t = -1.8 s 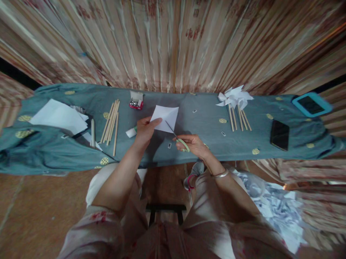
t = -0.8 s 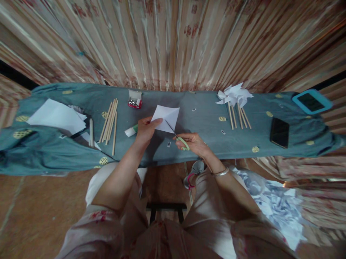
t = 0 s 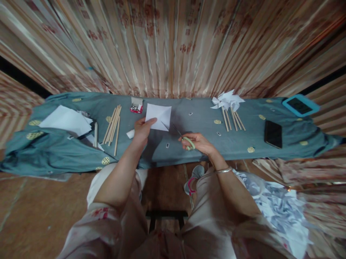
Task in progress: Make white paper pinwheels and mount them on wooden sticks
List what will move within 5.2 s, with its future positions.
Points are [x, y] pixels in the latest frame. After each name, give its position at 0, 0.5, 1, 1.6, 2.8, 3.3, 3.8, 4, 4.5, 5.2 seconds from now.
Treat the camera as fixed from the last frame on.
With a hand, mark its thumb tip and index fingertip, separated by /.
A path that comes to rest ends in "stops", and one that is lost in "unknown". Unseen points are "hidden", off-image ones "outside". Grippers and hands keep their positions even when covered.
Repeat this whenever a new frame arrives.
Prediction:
white paper square with diagonal creases: [158, 117] [173, 133] [170, 133] [175, 124] [160, 112] [158, 112] [162, 114] stops
scissors with light green handles: [183, 138] [191, 124] [187, 124] [195, 117] [178, 123] [173, 139] [173, 137] stops
left hand: [158, 119]/[155, 119] [170, 134]/[169, 132] [169, 135]/[167, 133] [160, 123]/[159, 124] [166, 119]/[161, 120] [163, 118]/[159, 121] [166, 120]/[163, 122] stops
right hand: [181, 143]/[179, 142] [183, 132]/[185, 125] [179, 131]/[182, 125] [184, 122]/[188, 120] [170, 127]/[172, 125] [169, 147]/[168, 145] stops

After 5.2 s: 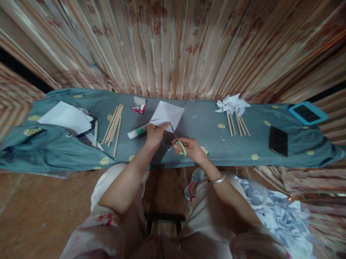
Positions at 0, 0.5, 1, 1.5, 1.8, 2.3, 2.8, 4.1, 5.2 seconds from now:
white paper square with diagonal creases: [167, 117] [168, 117] [169, 118] [168, 119] [166, 116] [161, 112] [179, 129] [190, 127] [164, 116]
scissors with light green handles: [177, 140] [177, 139] [177, 139] [177, 139] [176, 139] [186, 135] [202, 121] [210, 121] [186, 130]
left hand: [170, 123]/[167, 124] [171, 124]/[168, 124] [172, 124]/[169, 125] [172, 124]/[169, 124] [170, 122]/[166, 122] [165, 118]/[160, 117] [178, 134]/[177, 130] [174, 132]/[174, 135] [160, 117]/[163, 114]
right hand: [171, 148]/[172, 146] [171, 147]/[172, 145] [171, 146]/[173, 145] [171, 146]/[174, 145] [171, 148]/[173, 147] [182, 139]/[181, 141] [192, 125]/[194, 123] [199, 122]/[203, 121] [185, 130]/[181, 136]

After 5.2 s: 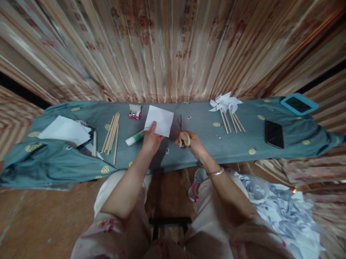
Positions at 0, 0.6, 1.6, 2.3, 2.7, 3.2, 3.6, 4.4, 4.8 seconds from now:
scissors with light green handles: [181, 132] [173, 144] [172, 144] [173, 143] [173, 143] [173, 142] [173, 143] [173, 144] [180, 144]
left hand: [155, 122]/[158, 119] [154, 122]/[158, 117] [154, 122]/[157, 118] [157, 124]/[161, 120] [158, 124]/[162, 121] [159, 125]/[164, 123] [159, 125]/[163, 123] [156, 123]/[158, 122] [150, 123]/[151, 120]
right hand: [179, 133]/[177, 138] [170, 151]/[170, 153] [169, 151]/[170, 152] [168, 151]/[170, 151] [168, 152]/[170, 151] [168, 152]/[170, 150] [168, 151]/[171, 150] [168, 154]/[171, 152] [176, 149]/[177, 150]

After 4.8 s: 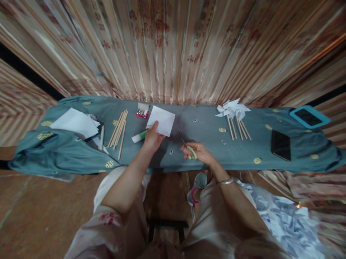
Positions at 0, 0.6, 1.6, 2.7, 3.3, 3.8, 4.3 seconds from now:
white paper square with diagonal creases: [161, 121] [176, 132] [179, 128] [165, 122] [168, 124] stops
scissors with light green handles: [185, 145] [200, 132] [197, 132] [182, 146] stops
left hand: [158, 122]/[159, 120] [174, 130]/[174, 130] [183, 133]/[180, 134] [164, 123]/[168, 121] [166, 125]/[171, 122] stops
right hand: [182, 150]/[182, 151] [192, 134]/[194, 135] [187, 134]/[191, 133] [179, 152]/[179, 153] [177, 152]/[176, 153] stops

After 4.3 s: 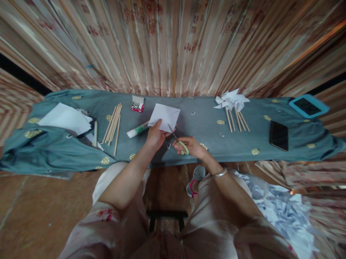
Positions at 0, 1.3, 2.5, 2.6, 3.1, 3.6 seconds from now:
white paper square with diagonal creases: [164, 118] [167, 120] [167, 120] [167, 120] [167, 120] [157, 116]
left hand: [161, 120]/[166, 115] [164, 121]/[169, 118] [164, 121]/[169, 118] [165, 121]/[169, 119] [164, 121]/[168, 119] [155, 118]/[157, 114]
right hand: [172, 147]/[174, 148] [172, 146]/[174, 146] [172, 146]/[174, 146] [172, 147]/[175, 146] [170, 148]/[174, 147] [177, 148]/[181, 143]

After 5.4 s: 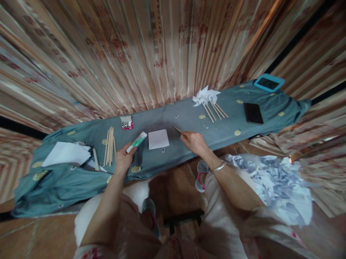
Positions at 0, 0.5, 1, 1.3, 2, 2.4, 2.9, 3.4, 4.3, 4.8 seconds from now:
scissors with light green handles: [181, 132] [165, 134] stops
green and white glue stick: hidden [169, 142] [179, 130] [177, 127] [165, 127] [167, 129] [162, 130] [160, 131] stops
white glue stick cap: hidden [162, 152] [143, 142] [142, 141] [139, 139] stops
right hand: [182, 138]/[181, 137] [170, 143]/[169, 142] [180, 124]/[179, 131] [175, 127]/[176, 129] [159, 130]/[165, 132] [165, 127]/[166, 129] [158, 135]/[164, 137] [155, 136]/[162, 136] [152, 138]/[157, 136] [155, 139]/[160, 137]

